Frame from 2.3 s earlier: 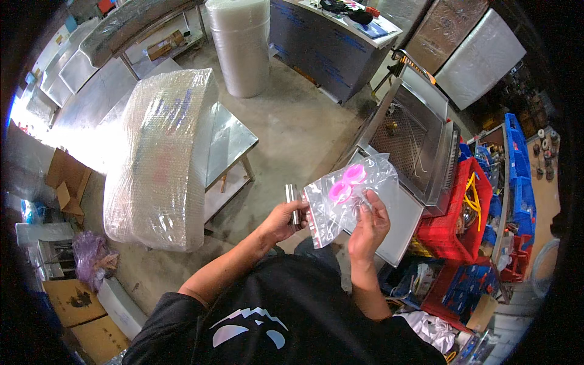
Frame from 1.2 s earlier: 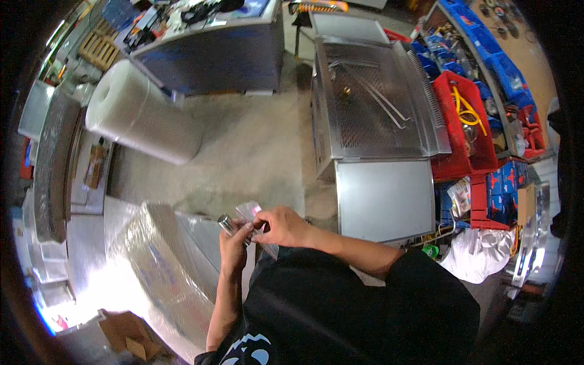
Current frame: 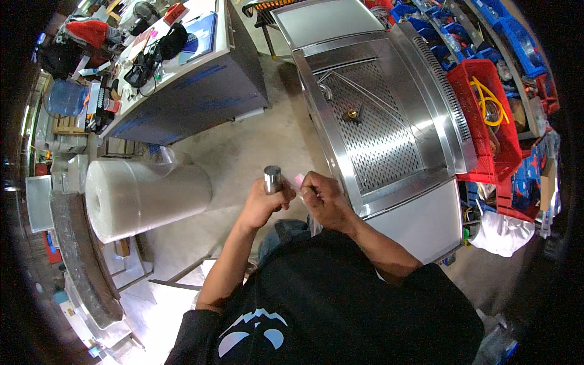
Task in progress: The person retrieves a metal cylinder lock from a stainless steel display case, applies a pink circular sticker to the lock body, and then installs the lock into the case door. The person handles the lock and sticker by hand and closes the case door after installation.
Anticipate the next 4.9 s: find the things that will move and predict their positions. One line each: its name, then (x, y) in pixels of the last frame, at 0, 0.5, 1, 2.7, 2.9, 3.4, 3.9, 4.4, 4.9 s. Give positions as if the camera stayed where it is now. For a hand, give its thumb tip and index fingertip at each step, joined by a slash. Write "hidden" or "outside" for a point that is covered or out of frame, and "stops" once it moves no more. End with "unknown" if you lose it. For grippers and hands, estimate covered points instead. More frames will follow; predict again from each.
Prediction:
short stainless steel pipe: (273, 182) (291, 124) (300, 104) (372, 96) (368, 82) (349, 72) (347, 99) (336, 79) (356, 98)
clear plastic zip bag: (302, 193) (309, 127) (298, 121) (402, 111) (399, 105) (379, 100) (366, 101) (382, 81) (390, 122)
pink spool of white thread tape: (298, 181) hidden hidden hidden (411, 119) (387, 111) (366, 97) (375, 63) (384, 103)
pink spool of white thread tape: hidden hidden hidden hidden (399, 113) (373, 100) (355, 91) (357, 65) (369, 118)
left hand: (286, 196)/(289, 193) (306, 133)/(305, 133) (304, 114)/(310, 117) (378, 111)/(371, 104) (374, 93)/(369, 85) (361, 86)/(355, 83) (352, 110)/(356, 97) (354, 94)/(361, 79) (367, 108)/(369, 105)
right hand: (303, 190)/(307, 193) (313, 140)/(317, 143) (303, 120)/(300, 126) (387, 118)/(381, 123) (379, 117)/(381, 123) (394, 129)/(410, 128) (355, 118)/(361, 103) (402, 110)/(381, 90) (388, 128)/(387, 112)

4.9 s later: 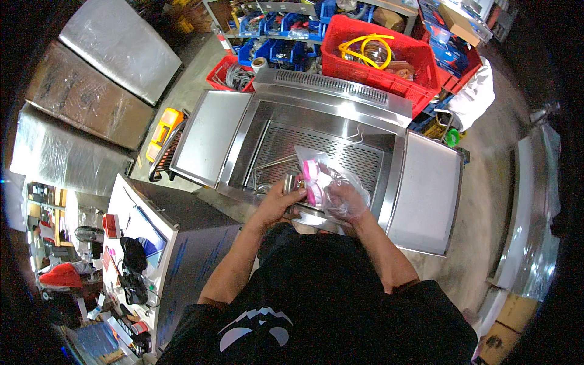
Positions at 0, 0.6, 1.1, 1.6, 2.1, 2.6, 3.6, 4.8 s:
short stainless steel pipe: (290, 190) (312, 185) (284, 165) (309, 180) (299, 189) (299, 191) (292, 184) (295, 185)
clear plastic zip bag: (328, 182) (342, 185) (322, 152) (350, 157) stops
pink spool of white thread tape: (310, 171) (328, 168) (376, 184) (345, 178) (326, 184) (325, 186) (320, 181) hidden
pink spool of white thread tape: (313, 193) (320, 197) (302, 168) hidden hidden hidden hidden (338, 169)
left hand: (305, 189)/(303, 181) (318, 195)/(313, 182) (296, 165)/(292, 167) (330, 186)/(323, 166) (324, 196)/(315, 175) (321, 196)/(314, 176) (309, 191)/(296, 177) (298, 196)/(287, 171)
right hand: (333, 188)/(319, 173) (334, 182)/(334, 176) (381, 188)/(377, 185) (352, 191)/(353, 183) (339, 195)/(337, 185) (332, 202)/(334, 179) (323, 195)/(327, 180) (320, 190)/(323, 186)

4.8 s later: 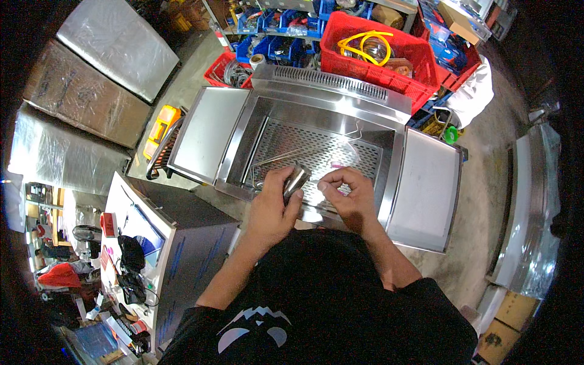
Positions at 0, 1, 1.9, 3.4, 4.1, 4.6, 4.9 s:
short stainless steel pipe: (295, 182) (300, 181) (298, 179) (292, 182) (294, 195) (298, 186) (298, 184)
pink spool of white thread tape: hidden (323, 194) (335, 190) (334, 176) (327, 181) (327, 182) (333, 186)
left hand: (298, 192)/(287, 167) (305, 195)/(310, 174) (302, 188)/(294, 163) (291, 185)/(289, 164) (280, 181)/(303, 175) (299, 187)/(303, 168) (307, 188)/(298, 162)
right hand: (320, 186)/(323, 183) (319, 183)/(320, 185) (320, 186)/(324, 177) (321, 180)/(327, 175) (313, 183)/(316, 172) (312, 188)/(313, 180) (317, 184)/(317, 174)

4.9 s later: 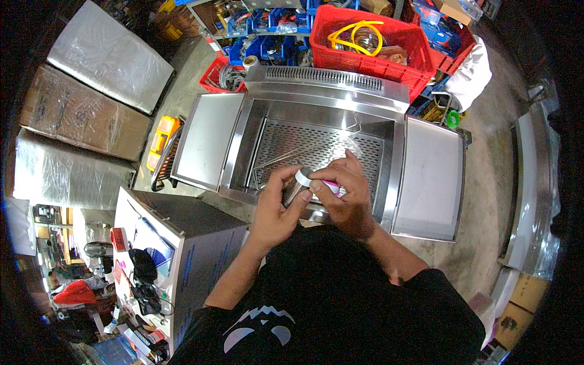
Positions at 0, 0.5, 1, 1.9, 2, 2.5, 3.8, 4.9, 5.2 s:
short stainless steel pipe: (296, 187) (289, 191) (289, 202) (293, 190) (291, 189) (277, 185) (290, 184) (296, 182) (276, 177)
left hand: (305, 191)/(294, 165) (289, 184)/(292, 170) (282, 189)/(298, 183) (305, 196)/(289, 175) (301, 193)/(285, 172) (289, 187)/(269, 174) (291, 187)/(292, 183) (306, 187)/(286, 174) (289, 180)/(271, 166)
right hand: (314, 186)/(314, 175) (317, 190)/(322, 174) (311, 194)/(317, 181) (308, 191)/(309, 181) (309, 192)/(309, 179) (311, 197)/(315, 187) (321, 180)/(324, 173) (315, 180)/(315, 168) (316, 188)/(317, 173)

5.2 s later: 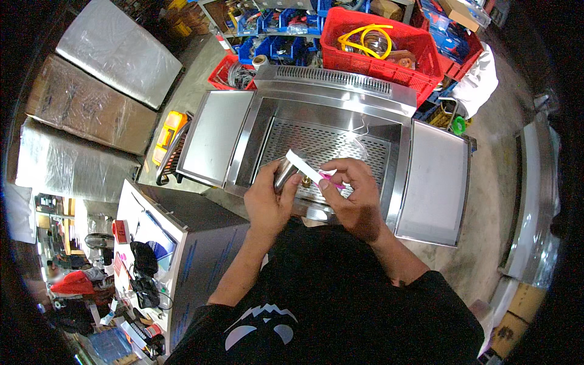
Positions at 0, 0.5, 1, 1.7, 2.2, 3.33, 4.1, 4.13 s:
short stainless steel pipe: (285, 172) (284, 176) (291, 177) (303, 194) (307, 173) (289, 180) (302, 192) (304, 192)
pink spool of white thread tape: (333, 181) (338, 181) (340, 178) (338, 183) hidden (336, 179) (344, 187) (345, 186)
left hand: (297, 176)/(280, 162) (294, 178)/(283, 171) (289, 179)/(291, 178) (286, 177)/(314, 197) (314, 183)/(297, 164) (285, 183)/(289, 180) (293, 180)/(311, 193) (296, 180)/(312, 191)
right hand: (325, 185)/(325, 170) (327, 185)/(332, 177) (328, 181)/(333, 176) (326, 185)/(327, 175) (333, 174)/(330, 160) (328, 186)/(332, 176) stops

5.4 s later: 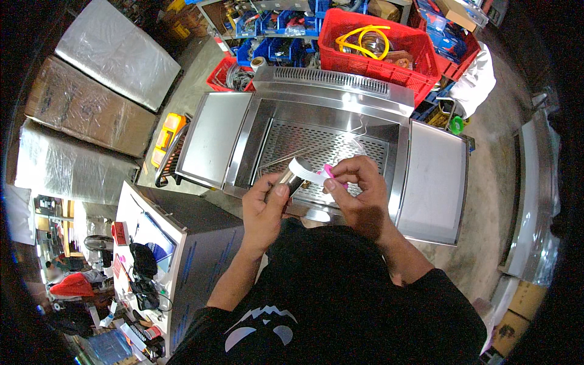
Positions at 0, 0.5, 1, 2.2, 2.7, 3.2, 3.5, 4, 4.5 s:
short stainless steel pipe: (289, 180) (301, 196) (302, 176) (294, 178) (298, 193) (291, 171) (286, 171) (292, 174) (301, 187)
left hand: (281, 181)/(289, 179) (283, 180)/(310, 203) (310, 184)/(293, 168) (285, 180)/(292, 179) (285, 175)/(310, 196) (304, 177)/(281, 161) (295, 175)/(280, 164) (289, 175)/(287, 173) (286, 174)/(300, 182)

